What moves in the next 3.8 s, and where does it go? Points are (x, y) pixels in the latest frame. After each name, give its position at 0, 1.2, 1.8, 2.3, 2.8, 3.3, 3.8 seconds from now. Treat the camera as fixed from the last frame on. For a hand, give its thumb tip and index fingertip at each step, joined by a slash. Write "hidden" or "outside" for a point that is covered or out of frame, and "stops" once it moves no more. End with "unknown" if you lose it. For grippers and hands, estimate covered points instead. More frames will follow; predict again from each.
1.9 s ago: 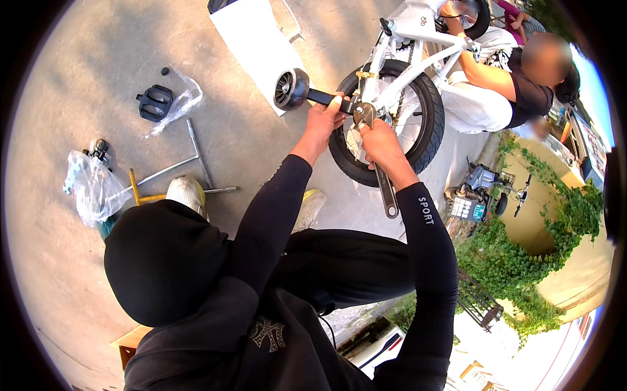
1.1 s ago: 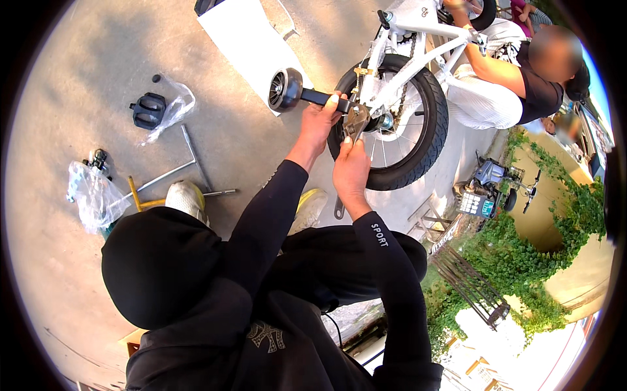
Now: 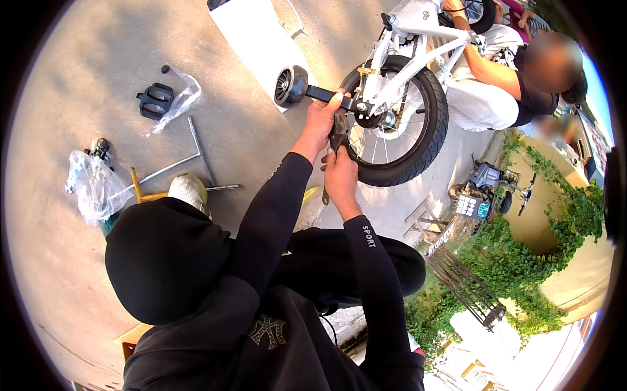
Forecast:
adjustable metal wrench: (333, 156) (376, 161) (353, 157) (339, 143) (304, 146) (344, 171) (378, 168)
left hand: (342, 95)/(344, 92) (344, 96)/(343, 92) (338, 89)/(345, 94) (333, 89)/(339, 92) (315, 77)/(321, 80) (311, 90)/(317, 97) (434, 86)/(411, 47)
right hand: (331, 149)/(334, 158) (366, 139)/(366, 151) (348, 141)/(349, 151) (332, 137)/(335, 142) (306, 151)/(309, 150) (342, 175)/(340, 171) (370, 166)/(372, 166)

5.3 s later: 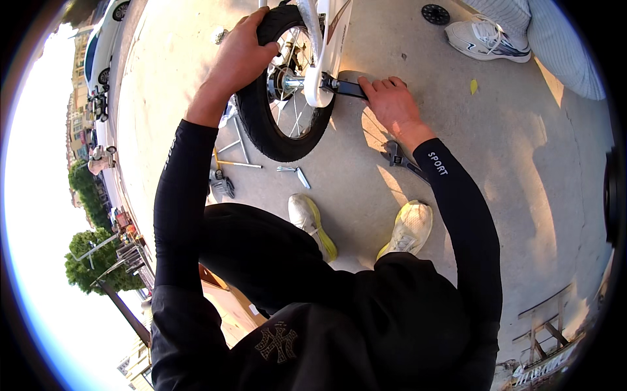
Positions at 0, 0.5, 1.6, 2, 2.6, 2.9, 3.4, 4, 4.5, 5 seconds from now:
adjustable metal wrench: (411, 166) (411, 166) (411, 166) (411, 166) (411, 166) (411, 166) (417, 171) (399, 133) (384, 120) (381, 114)
right hand: (369, 98)/(363, 81) (378, 99)/(360, 76) (376, 106)/(366, 80) (380, 100)/(381, 84) (347, 92)/(351, 87) (358, 105)/(360, 96) (418, 177)/(416, 164) (373, 106)/(383, 106) (365, 106)/(372, 104) (357, 103)/(377, 104)

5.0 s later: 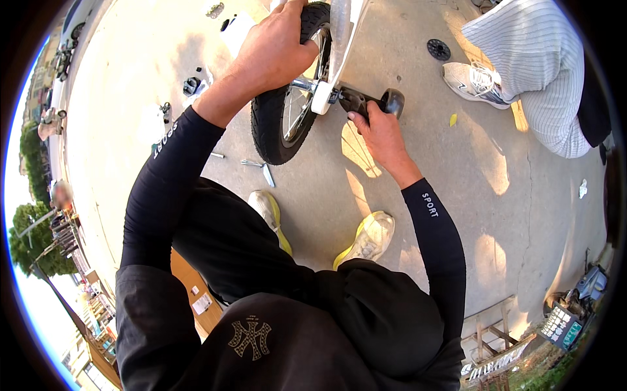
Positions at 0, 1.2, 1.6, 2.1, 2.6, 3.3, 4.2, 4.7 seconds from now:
adjustable metal wrench: (377, 130) (379, 129) (377, 128) (377, 129) (390, 149) (388, 132) (376, 123) (376, 142)
left hand: (306, 37)/(300, 4) (311, 25)/outside (308, 26)/outside (311, 26)/outside (315, 21)/outside (314, 20)/outside (319, 26)/outside (312, 28)/outside
right hand: (351, 113)/(369, 119) (356, 110)/(369, 114) (354, 110)/(367, 117) (354, 104)/(362, 117) (366, 116)/(373, 127) (358, 114)/(368, 107) (355, 107)/(362, 117) (354, 111)/(354, 130)

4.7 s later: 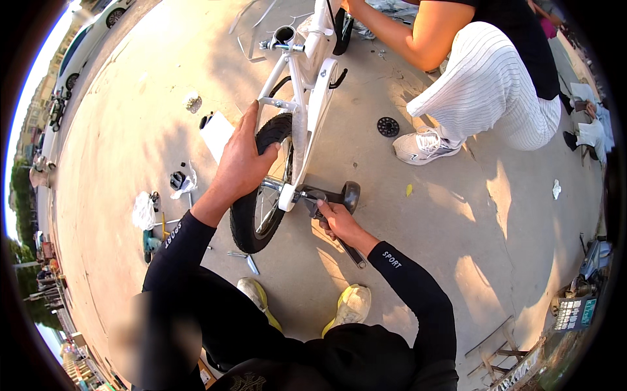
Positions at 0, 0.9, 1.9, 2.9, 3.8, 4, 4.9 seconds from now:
adjustable metal wrench: (335, 233) (312, 231) (311, 239) (334, 235) (316, 242) (322, 234) (308, 236)
left hand: (273, 145)/(252, 104) (275, 148)/(254, 110) (285, 154)/(268, 125) (281, 156)/(268, 138) (286, 161)/(272, 140) (290, 163)/(275, 134) (285, 167)/(270, 136)
right hand: (318, 205)/(321, 220) (307, 211)/(314, 211) (304, 208)/(317, 210) (321, 211)/(333, 210) (308, 214)/(320, 214) (309, 218)/(320, 208) (300, 223)/(307, 225)

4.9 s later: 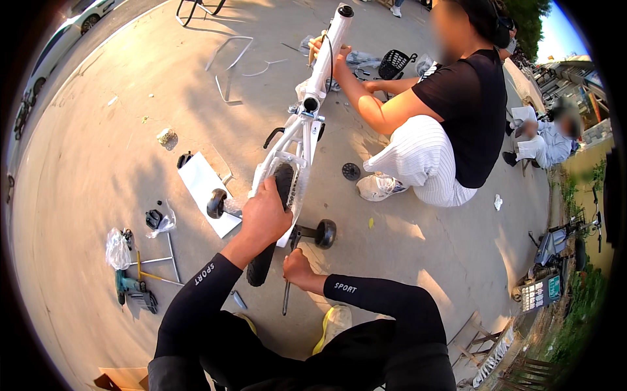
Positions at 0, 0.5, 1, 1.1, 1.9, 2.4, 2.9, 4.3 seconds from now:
adjustable metal wrench: (290, 269) (318, 257) (303, 270) (298, 270) (296, 270) (298, 274) (329, 265) (297, 273)
right hand: (282, 257)/(288, 259) (300, 248)/(301, 252) (296, 257)/(300, 257) (292, 258)/(297, 256) (290, 256)/(295, 252) (289, 260)/(294, 265) (308, 252)/(311, 256) (289, 258)/(295, 261)

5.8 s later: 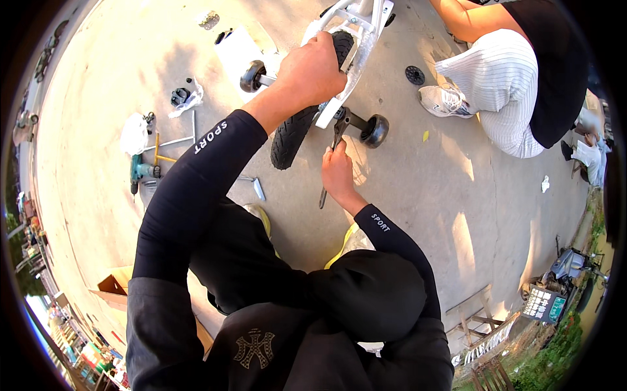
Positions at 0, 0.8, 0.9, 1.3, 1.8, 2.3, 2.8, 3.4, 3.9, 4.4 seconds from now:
adjustable metal wrench: (331, 159) (354, 178) (369, 157) (366, 179) (330, 167) (326, 159) (330, 172) (340, 165) (333, 166) (324, 162)
left hand: (332, 73)/(320, 45) (350, 92)/(333, 54) (350, 91)/(333, 54) (336, 75)/(323, 53) (332, 74)/(319, 53) (330, 78)/(318, 50) (329, 86)/(321, 53) (325, 77)/(316, 49) stops
right hand: (327, 150)/(334, 152) (344, 151)/(343, 150) (348, 144)/(347, 146) (355, 165)/(355, 169) (325, 157)/(332, 154) (318, 155)/(325, 154) (323, 159)/(325, 166) (331, 140)/(332, 150) (328, 147)/(332, 152) (321, 143)/(329, 142)

